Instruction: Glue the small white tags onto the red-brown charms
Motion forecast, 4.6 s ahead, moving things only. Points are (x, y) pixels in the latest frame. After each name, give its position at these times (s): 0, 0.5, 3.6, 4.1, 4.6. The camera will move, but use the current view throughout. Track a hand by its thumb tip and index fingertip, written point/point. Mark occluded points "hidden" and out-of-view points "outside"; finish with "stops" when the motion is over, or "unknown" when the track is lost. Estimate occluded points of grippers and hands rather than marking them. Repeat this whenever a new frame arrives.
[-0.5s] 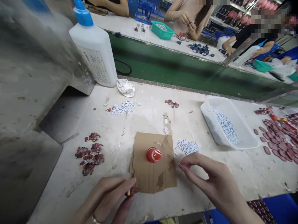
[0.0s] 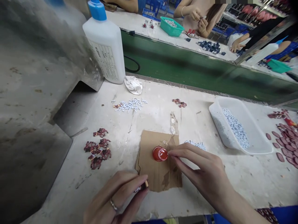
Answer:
red-brown charm: hidden (154, 184) (184, 109) stops
small white tag: (168, 154) (169, 176) hidden hidden hidden
small white tag: hidden hidden hidden (187, 165) (168, 155)
right hand: (174, 155)/(167, 159) (173, 174)/(168, 179) (199, 175)/(182, 168) (191, 171)/(186, 171) (175, 155)/(169, 160)

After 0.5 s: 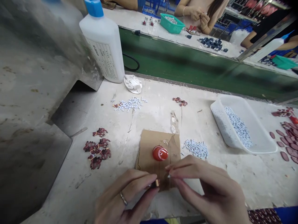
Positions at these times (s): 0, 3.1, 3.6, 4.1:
red-brown charm: (155, 184) (185, 108) stops
small white tag: hidden hidden (187, 164) (168, 155)
right hand: (173, 174)/(167, 180) (200, 174)/(182, 167) (192, 171)/(186, 171) (175, 155)/(169, 160)

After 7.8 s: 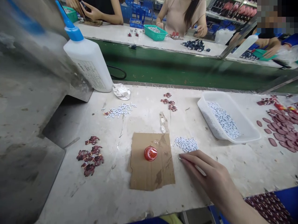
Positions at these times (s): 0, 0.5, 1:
small white tag: (180, 157) (165, 157) (156, 155)
right hand: (187, 161)/(178, 161) (169, 158)/(167, 164) (163, 155)/(156, 160)

